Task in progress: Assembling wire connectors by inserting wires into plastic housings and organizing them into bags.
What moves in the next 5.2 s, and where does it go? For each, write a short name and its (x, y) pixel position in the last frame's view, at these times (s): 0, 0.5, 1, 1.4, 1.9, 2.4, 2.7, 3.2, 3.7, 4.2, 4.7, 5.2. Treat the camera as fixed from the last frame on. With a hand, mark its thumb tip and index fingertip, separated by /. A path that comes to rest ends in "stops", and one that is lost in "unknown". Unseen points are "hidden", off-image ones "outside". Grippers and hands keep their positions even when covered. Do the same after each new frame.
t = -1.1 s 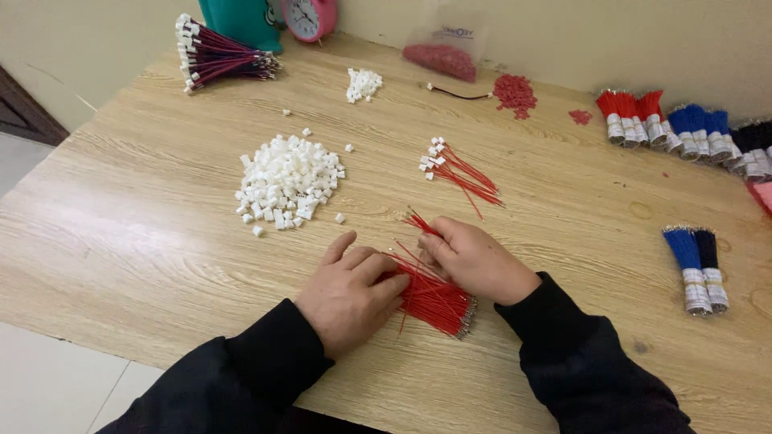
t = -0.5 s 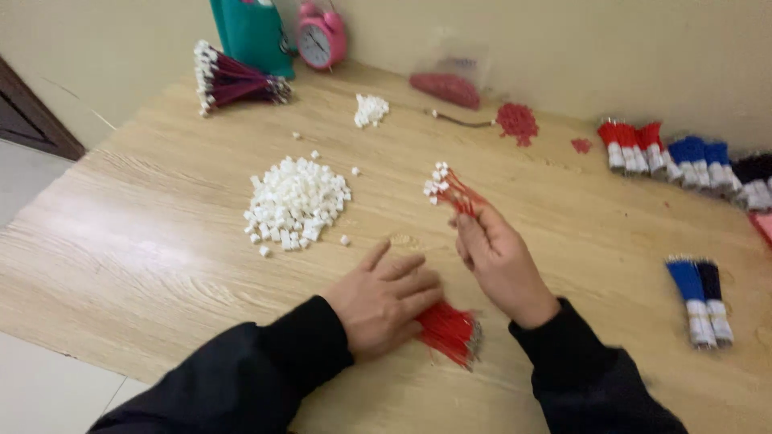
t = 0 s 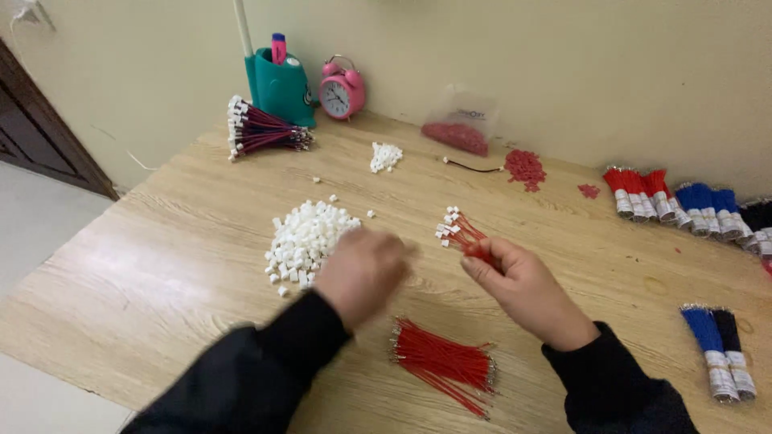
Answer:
small bunch of red wires: (479, 252) (478, 233) (500, 243) (476, 231) (472, 239) (470, 241) (469, 239) (472, 236) stops
small white connector housing: (370, 213) hidden hidden hidden hidden hidden hidden hidden hidden (436, 249) stops
left hand: (406, 271)/(408, 261) (376, 212)/(369, 212) (363, 213)/(362, 215) (399, 223)/(404, 216) (446, 242)/(445, 238) (445, 246)/(446, 241) (444, 245)/(445, 244) (443, 246)/(444, 243) (442, 248)/(444, 244) (434, 247)/(444, 237) (430, 237)/(439, 234) (431, 241)/(438, 234)
right hand: (462, 261)/(462, 260) (471, 235)/(463, 241) (484, 248)/(489, 245) (466, 238)/(468, 250) (456, 244)/(460, 253) (456, 243)/(457, 256) (455, 240)/(456, 253) (457, 238)/(456, 249) (460, 235)/(460, 248) (458, 251)/(457, 246) (461, 242)/(456, 244) (461, 240)/(458, 248)

